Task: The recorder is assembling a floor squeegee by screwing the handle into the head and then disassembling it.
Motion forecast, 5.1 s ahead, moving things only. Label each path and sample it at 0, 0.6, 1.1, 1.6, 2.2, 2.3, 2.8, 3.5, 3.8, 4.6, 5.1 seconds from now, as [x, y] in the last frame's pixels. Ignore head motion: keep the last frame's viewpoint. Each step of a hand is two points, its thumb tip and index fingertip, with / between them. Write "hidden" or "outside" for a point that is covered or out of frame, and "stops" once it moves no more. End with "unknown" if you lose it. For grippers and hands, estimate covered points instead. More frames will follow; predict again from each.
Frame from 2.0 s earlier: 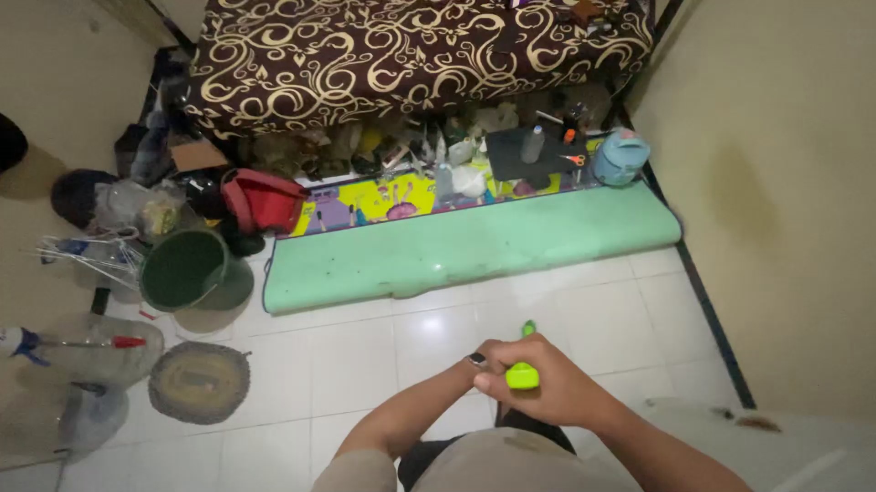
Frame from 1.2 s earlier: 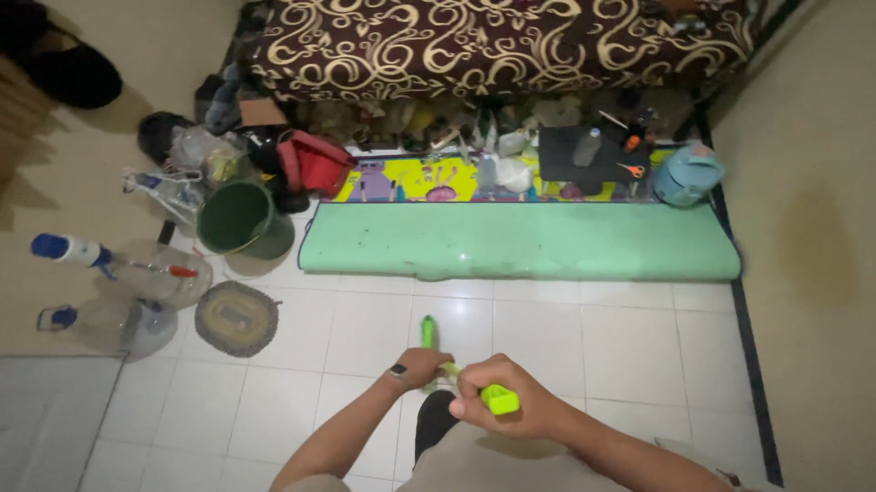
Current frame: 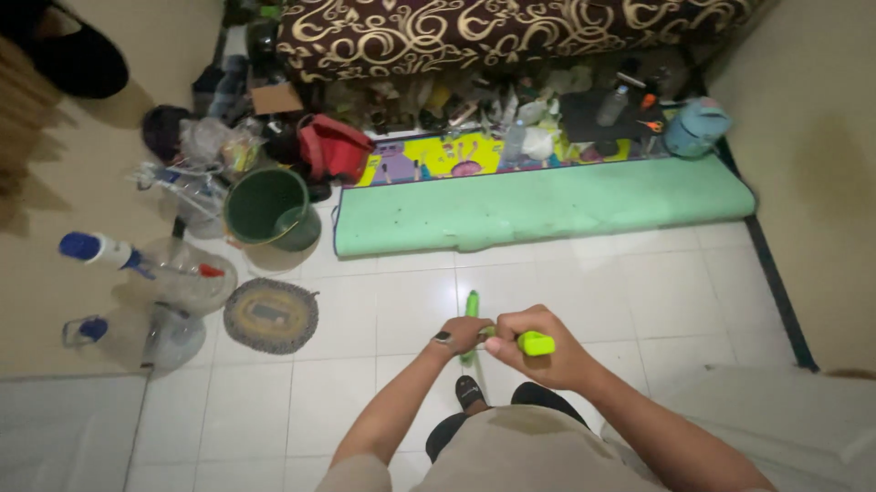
green long-handled floor squeegee: [491, 332] [641, 323] [647, 290] [547, 304] [451, 339] [432, 343] [434, 331] [633, 284] [649, 270] [528, 316] [456, 347]
left hand: [489, 337]/[492, 326] [624, 334]/[615, 326] [626, 309]/[632, 291] [516, 321]/[514, 312] [429, 359]/[426, 347] [415, 361]/[413, 348] [428, 342]/[428, 330] [632, 305]/[630, 301] [645, 291]/[642, 284] [491, 337]/[488, 326] [437, 366]/[435, 354]
right hand: [489, 343]/[520, 352] [642, 336]/[687, 348] [671, 282]/[701, 288] [620, 285]/[646, 292] [521, 325]/[546, 329] [495, 333]/[522, 335] [466, 325]/[496, 336] [646, 269]/[672, 278] [679, 250]/[701, 258] [618, 308]/[643, 312] [510, 337]/[539, 342]

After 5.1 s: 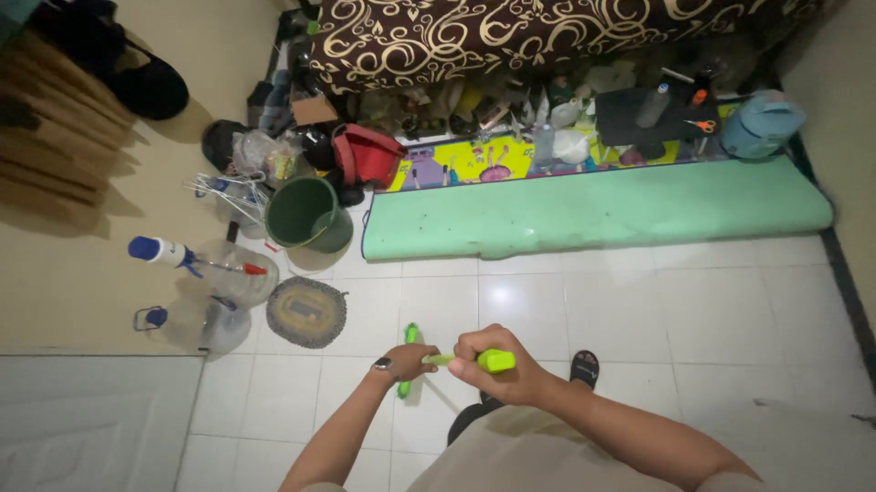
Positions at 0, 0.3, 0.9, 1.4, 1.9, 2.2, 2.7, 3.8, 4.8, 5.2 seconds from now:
green long-handled floor squeegee: [438, 359] [436, 361] [535, 379] [643, 342] [570, 353] [500, 345] [411, 354] [552, 331] [548, 365] [446, 380]
left hand: [435, 371]/[437, 359] [447, 367]/[451, 355] [533, 360]/[540, 352] [589, 332]/[594, 323] [556, 347]/[561, 335] [488, 352]/[493, 338] [419, 365]/[419, 355] [581, 352]/[585, 345] [543, 335]/[547, 330] [424, 380]/[434, 368]
right hand: [453, 366]/[482, 372] [421, 383]/[449, 390] [462, 390]/[497, 398] [574, 362]/[610, 365] [571, 369]/[610, 362] [533, 358]/[559, 366] [414, 345]/[445, 355] [483, 347]/[519, 353] [605, 438]/[543, 412] [425, 448]/[393, 420]

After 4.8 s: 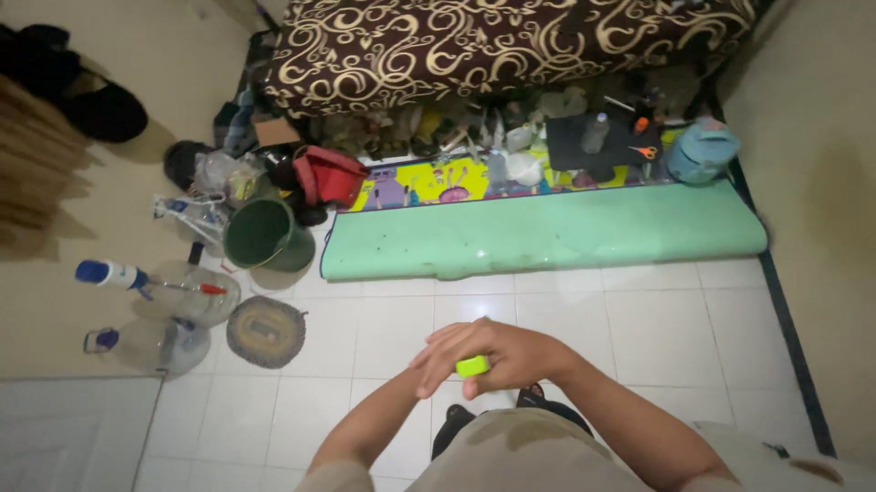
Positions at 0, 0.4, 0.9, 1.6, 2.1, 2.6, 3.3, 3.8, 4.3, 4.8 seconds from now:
green long-handled floor squeegee: [471, 365] [382, 382] [373, 360] [458, 363] [386, 366] [469, 344] [382, 362] [416, 362] [445, 362] [327, 366]
left hand: [483, 343]/[488, 339] [373, 389]/[383, 378] [403, 369]/[405, 361] [471, 376]/[471, 369] [399, 379]/[399, 373] [481, 358]/[480, 351] [397, 373]/[399, 366] [435, 371]/[434, 367] [466, 372]/[469, 364] [352, 373]/[355, 370]
right hand: [469, 407]/[432, 392] [327, 425]/[308, 407] [325, 361]/[350, 366] [422, 345]/[453, 358] [383, 339]/[408, 364] [457, 335]/[491, 356] [377, 339]/[403, 363] [414, 332]/[439, 363] [404, 337]/[434, 359] [306, 333]/[328, 358]

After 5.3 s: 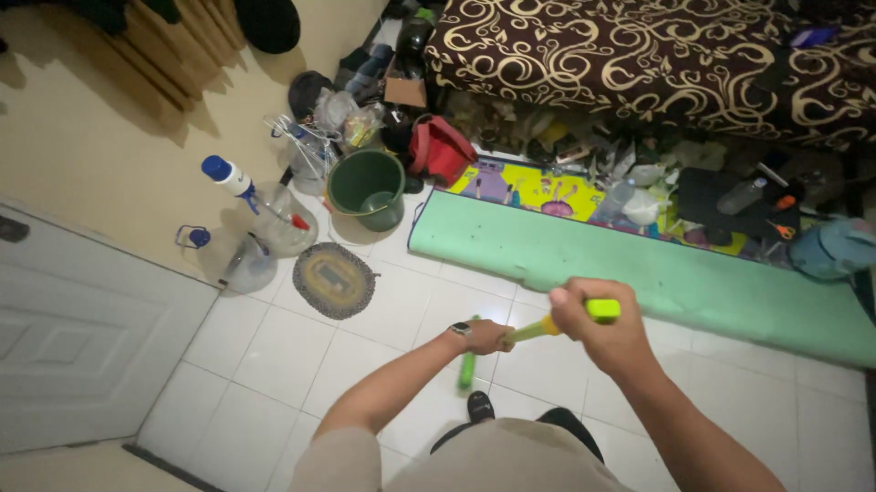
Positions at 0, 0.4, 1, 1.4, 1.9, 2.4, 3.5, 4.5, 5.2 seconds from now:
green long-handled floor squeegee: [517, 336] [534, 356] [540, 361] [550, 327] [673, 351] [711, 382] [577, 369] [534, 382] [600, 373]
left hand: [507, 347]/[507, 344] [532, 369]/[536, 365] [530, 374]/[532, 365] [564, 368]/[567, 363] [684, 384]/[684, 377] [641, 381]/[636, 373] [560, 379]/[557, 371] [548, 392]/[545, 388] [585, 386]/[581, 383]
right hand: [555, 294]/[570, 327] [542, 318]/[558, 340] [641, 325]/[648, 365] [516, 294]/[538, 317] [711, 353]/[729, 365] outside [649, 351]/[661, 376] [541, 401]/[559, 402] [657, 416]/[671, 401]

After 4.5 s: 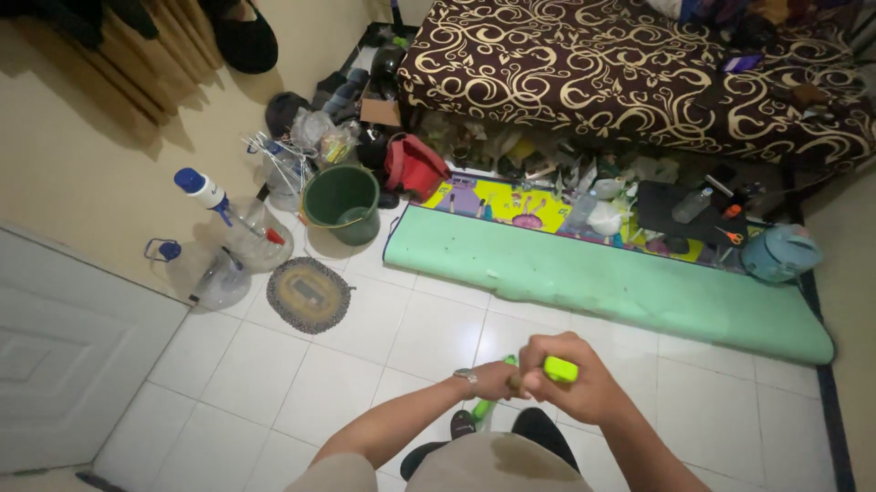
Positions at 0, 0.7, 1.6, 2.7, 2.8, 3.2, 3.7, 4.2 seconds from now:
green long-handled floor squeegee: [517, 380] [578, 370] [523, 390] [418, 431] [412, 439] [391, 387] [400, 345] [389, 330]
left hand: [530, 396]/[528, 394] [565, 391]/[562, 388] [541, 409]/[529, 405] [453, 440]/[440, 441] [448, 446]/[437, 444] [420, 387]/[411, 382] [421, 363]/[417, 359] [414, 357]/[413, 358]
right hand: [524, 380]/[540, 384] [628, 390]/[639, 379] [512, 363]/[538, 366] [367, 396]/[396, 412] [356, 403]/[390, 416] [359, 394]/[388, 400] [362, 313]/[394, 313] [330, 287]/[360, 289]

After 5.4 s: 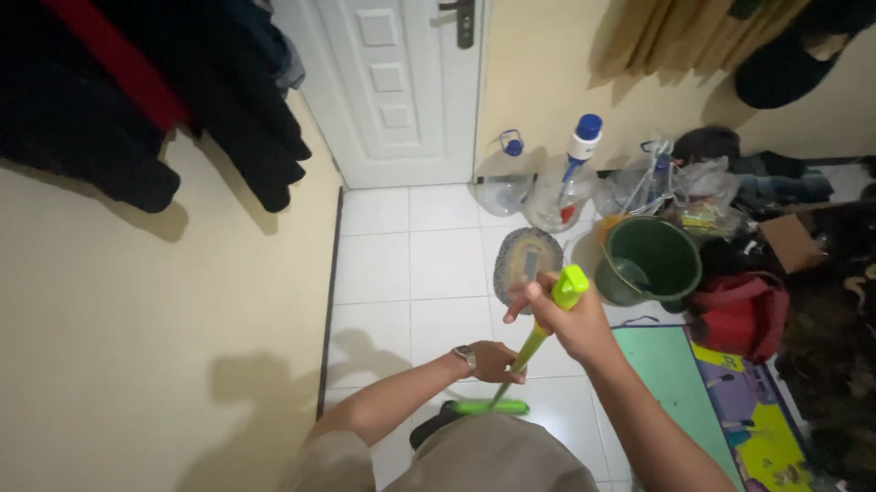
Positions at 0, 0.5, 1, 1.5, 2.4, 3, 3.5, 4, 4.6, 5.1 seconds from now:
green long-handled floor squeegee: [521, 359] [467, 278] [447, 250] [472, 244] [476, 256] [451, 287] [448, 313] [484, 345] [496, 377] [493, 369]
left hand: [522, 384]/[520, 380] [477, 292]/[477, 287] [451, 260]/[452, 255] [473, 255]/[474, 251] [472, 268]/[477, 254] [473, 306]/[463, 287] [466, 321]/[453, 318] [487, 349]/[479, 345] [498, 373]/[485, 366] [498, 369]/[488, 363]
right hand: [527, 288]/[521, 299] [467, 264]/[483, 281] [433, 257]/[455, 272] [468, 248]/[488, 255] [467, 289]/[475, 282] [430, 316]/[432, 316] [430, 332]/[432, 337] [482, 376]/[486, 383] [497, 419]/[502, 426] [495, 408]/[500, 413]

